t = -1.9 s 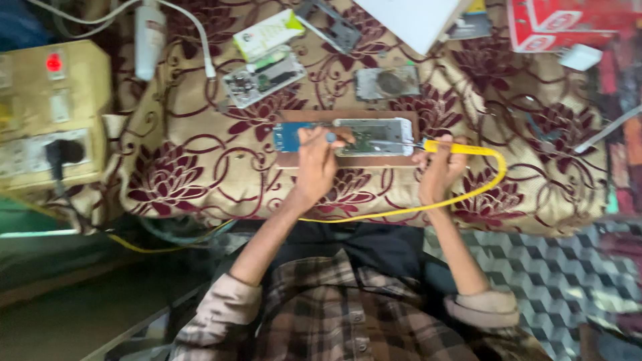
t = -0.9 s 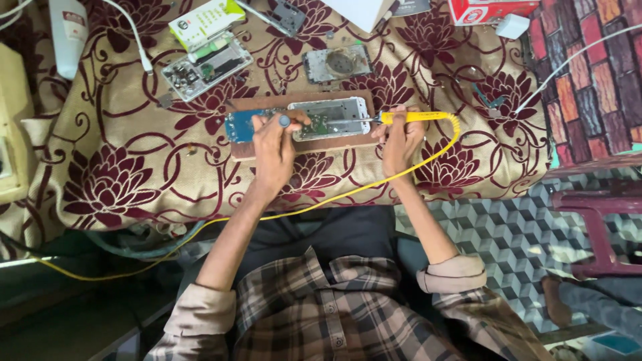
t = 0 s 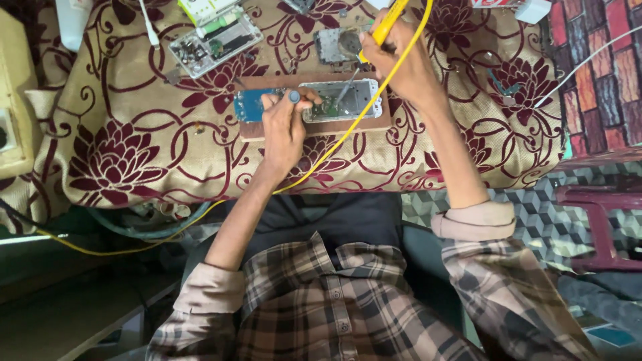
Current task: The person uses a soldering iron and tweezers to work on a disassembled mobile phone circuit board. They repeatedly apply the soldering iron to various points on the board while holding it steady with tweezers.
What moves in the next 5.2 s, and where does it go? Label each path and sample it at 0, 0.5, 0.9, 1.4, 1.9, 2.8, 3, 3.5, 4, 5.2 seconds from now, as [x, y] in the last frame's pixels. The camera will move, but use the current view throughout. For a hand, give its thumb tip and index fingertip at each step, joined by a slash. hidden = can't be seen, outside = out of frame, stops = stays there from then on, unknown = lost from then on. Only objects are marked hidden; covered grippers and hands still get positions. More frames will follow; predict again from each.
yellow soldering iron: [379, 36] [382, 54] [377, 48] [383, 57] [392, 60] [413, 103] [406, 113] [388, 126] [388, 132] [391, 120]
orange screwdriver with grey cap: [298, 98] [301, 97] [300, 97] [298, 94] [300, 95] [291, 97] [289, 97] [284, 99] [284, 101] [293, 96]
left hand: [302, 100]/[309, 103] [302, 101]/[314, 99] [302, 99]/[312, 100] [302, 96]/[311, 98] [303, 98]/[312, 100] [293, 103]/[305, 100] [293, 102]/[304, 99] [290, 103]/[299, 101] [289, 105]/[299, 104] [299, 98]/[307, 101]
right hand: [360, 40]/[372, 49] [357, 48]/[376, 58] [364, 48]/[373, 50] [380, 36]/[386, 54] [394, 38]/[391, 49] [433, 90]/[421, 93] [426, 104]/[416, 106] [399, 122]/[397, 122] [399, 128]/[400, 127] [406, 115]/[402, 119]

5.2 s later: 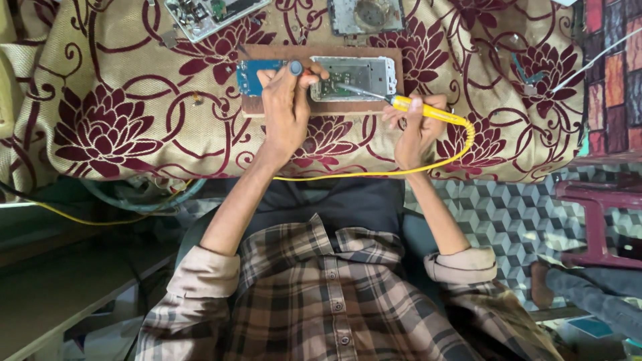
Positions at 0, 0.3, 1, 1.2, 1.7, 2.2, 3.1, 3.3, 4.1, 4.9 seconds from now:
yellow soldering iron: [402, 103] [410, 106] [407, 94] [403, 96] [412, 96] [406, 106] [412, 104] [403, 105] [389, 127] [435, 91]
orange screwdriver with grey cap: [301, 70] [302, 70] [302, 70] [302, 70] [303, 68] [302, 68] [300, 68] [304, 69] [313, 73] [306, 91]
left hand: [307, 73]/[315, 77] [304, 76]/[316, 74] [303, 74]/[316, 73] [304, 75]/[316, 74] [304, 74]/[317, 73] [303, 74]/[316, 74] [305, 74]/[316, 74] [307, 73]/[316, 74] [313, 79]/[325, 75] [310, 94]/[317, 91]
right hand: [418, 99]/[414, 103] [428, 99]/[422, 106] [425, 91]/[418, 95] [419, 91]/[414, 97] [431, 91]/[424, 99] [420, 101]/[420, 107] [428, 98]/[424, 104] [416, 103]/[414, 105] [395, 131]/[401, 124] [459, 88]/[436, 97]

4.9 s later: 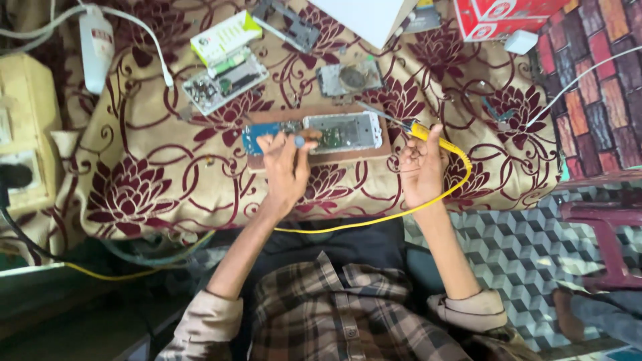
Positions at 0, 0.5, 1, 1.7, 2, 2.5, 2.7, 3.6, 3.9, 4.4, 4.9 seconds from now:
yellow soldering iron: [419, 131] [407, 97] [405, 90] [391, 82] [387, 81] [387, 81] [393, 77] [393, 91] [388, 84] [378, 83] [387, 88]
orange screwdriver with grey cap: [303, 142] [294, 144] [291, 148] [290, 140] [290, 138] [287, 137] [287, 136] [285, 135] [287, 133] stops
left hand: [306, 144]/[313, 141] [299, 144]/[309, 144] [297, 146]/[308, 151] [298, 140]/[310, 140] [298, 139]/[309, 141] stops
right hand: [441, 128]/[421, 136] [418, 92]/[408, 96] [414, 87]/[408, 90] [396, 75]/[392, 82] [394, 73]/[390, 78] [393, 75]/[390, 79] [397, 73]/[393, 78] [394, 88]/[391, 93] [388, 80]/[385, 82] [377, 83]/[372, 81] [389, 85]/[387, 91]

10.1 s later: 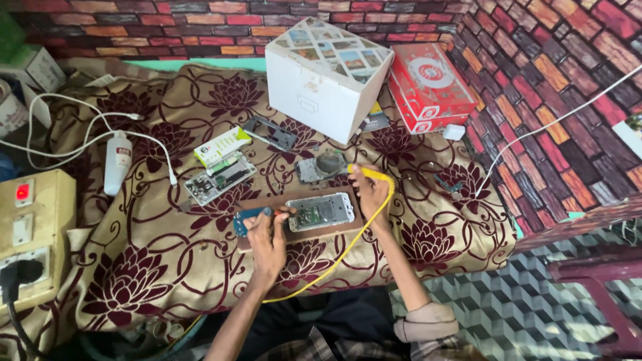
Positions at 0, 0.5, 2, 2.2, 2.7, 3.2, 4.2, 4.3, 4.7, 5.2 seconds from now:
yellow soldering iron: [356, 169] [393, 182] [379, 215] [372, 216] [370, 218] [376, 209] [384, 198] [386, 197] [378, 203] [387, 206]
orange screwdriver with grey cap: [274, 212] [276, 211] [261, 222] [257, 224] [272, 223] [262, 221] [242, 280] [238, 291] [214, 359] [246, 222]
left hand: [279, 215]/[288, 211] [280, 214]/[287, 210] [269, 233]/[276, 225] [263, 226]/[271, 225] [275, 227]/[283, 221] [272, 219]/[278, 222] outside/[336, 343] outside/[327, 352] outside/[244, 311] [269, 220]/[263, 214]
right hand: [357, 168]/[355, 164] [406, 185]/[396, 185] [400, 215]/[378, 210] [391, 216]/[373, 212] [385, 213]/[368, 214] [389, 206]/[376, 205] [399, 188]/[385, 187] [403, 187]/[389, 190] [394, 194]/[377, 193] [409, 195]/[389, 208]

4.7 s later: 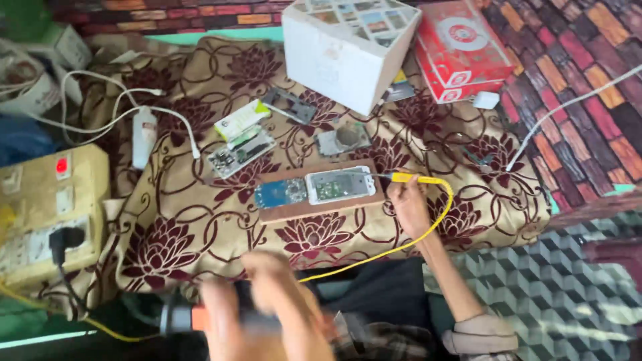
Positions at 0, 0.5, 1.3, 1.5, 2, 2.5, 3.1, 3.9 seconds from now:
yellow soldering iron: [400, 178] [410, 181] [410, 186] [404, 180] [394, 188] [393, 195] [392, 194] [399, 192]
orange screwdriver with grey cap: [236, 321] [267, 197] [285, 181] [287, 181] [290, 184] [295, 186] [299, 185] [302, 187]
left hand: [221, 323]/[263, 278] [289, 194]/[283, 188] [294, 181]/[298, 182] [295, 181]/[299, 180] [297, 184]/[302, 185] [304, 186]/[307, 184] [307, 184]/[312, 184] [310, 187]/[315, 188]
right hand: [418, 169]/[400, 167] [434, 169]/[412, 183] [424, 168]/[411, 183] [419, 172]/[404, 179] [418, 171]/[400, 182] [406, 181]/[389, 186] [404, 180]/[390, 183] [417, 176]/[396, 181]

